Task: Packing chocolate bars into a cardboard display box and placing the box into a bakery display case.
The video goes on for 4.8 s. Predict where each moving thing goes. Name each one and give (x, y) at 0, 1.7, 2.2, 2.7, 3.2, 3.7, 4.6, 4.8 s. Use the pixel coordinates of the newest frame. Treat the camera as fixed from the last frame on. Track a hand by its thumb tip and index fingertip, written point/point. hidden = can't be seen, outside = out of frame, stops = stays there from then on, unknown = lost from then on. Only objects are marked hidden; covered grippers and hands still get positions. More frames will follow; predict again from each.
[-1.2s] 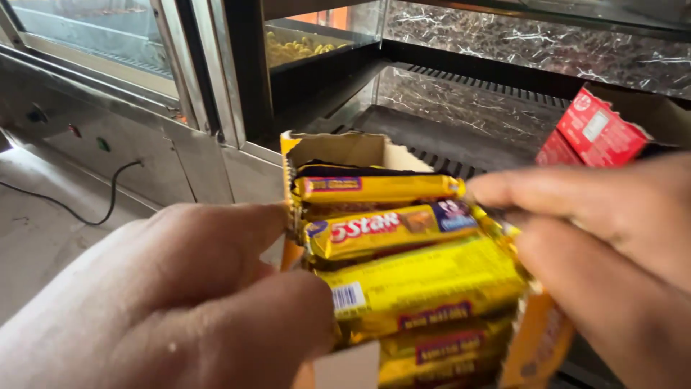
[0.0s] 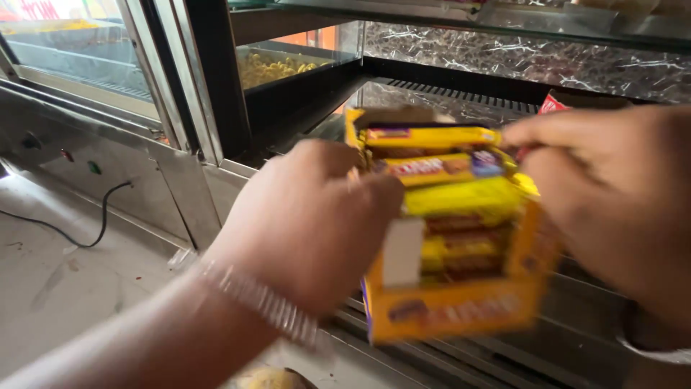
yellow display box of chocolate bars: (445, 232) (414, 215) (414, 241) (402, 264) (342, 213) (326, 192) (316, 185) (316, 185)
left hand: (386, 213)/(370, 211) (360, 222)/(356, 201) (333, 115)/(343, 109) unknown
right hand: (531, 142)/(505, 132) (472, 319)/(517, 297) (450, 345)/(473, 332) (420, 340)/(442, 326) (350, 246)/(359, 225) (330, 199)/(342, 177) (336, 142)/(343, 132) (352, 117)/(355, 105)

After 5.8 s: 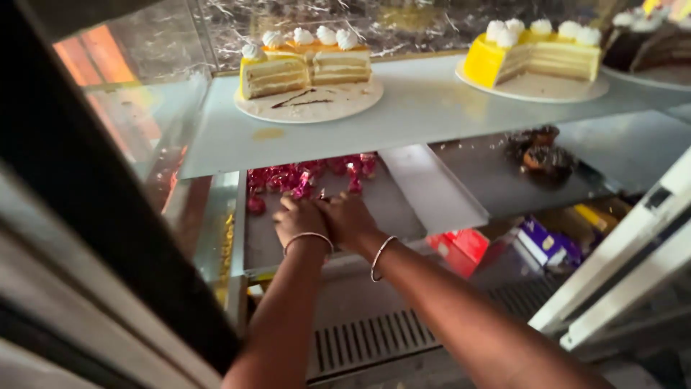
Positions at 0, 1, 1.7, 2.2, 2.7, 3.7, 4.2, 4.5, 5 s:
bunch of pink foil-wrapped candies: (304, 182) (305, 175) (331, 175) (347, 178) stops
pair of chocolate donuts: (542, 153) (542, 153) (542, 153) (542, 153) (542, 153) (555, 162) (493, 163) (483, 159) (483, 156)
dark metal tray: (518, 178) (518, 178) (518, 178) (518, 178) (518, 178) (524, 191) (539, 189) (540, 188) (554, 173)
left hand: (309, 211)/(300, 207) (316, 189)/(309, 171) (367, 203)/(372, 179) (405, 194)/(386, 161) (526, 217)/(517, 188) (478, 232)/(472, 221) (471, 237)/(467, 223) (470, 239)/(469, 224) (486, 241)/(474, 220)
right hand: (319, 222)/(314, 207) (326, 184)/(326, 169) (372, 190)/(367, 178) (408, 183)/(399, 168) (512, 184)/(542, 154) (527, 187)/(557, 171) (472, 191)/(484, 166) (454, 173)/(468, 150) (454, 175)/(468, 146)

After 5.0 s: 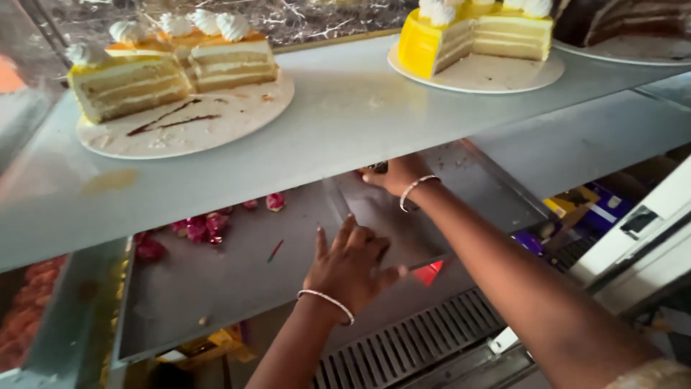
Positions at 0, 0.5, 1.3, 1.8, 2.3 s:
pair of chocolate donuts: (377, 169) (402, 170) stops
red cardboard box: (433, 268) (433, 268) (433, 268) (440, 235) (399, 251)
left hand: (396, 271)/(384, 240) (395, 273)/(387, 254) (383, 227)/(370, 210) (409, 307)/(416, 284) (276, 322)/(263, 281)
right hand: (365, 180)/(378, 143) (444, 228)/(447, 217) (459, 240)/(469, 222) (430, 245)/(459, 212) (399, 265)/(408, 250)

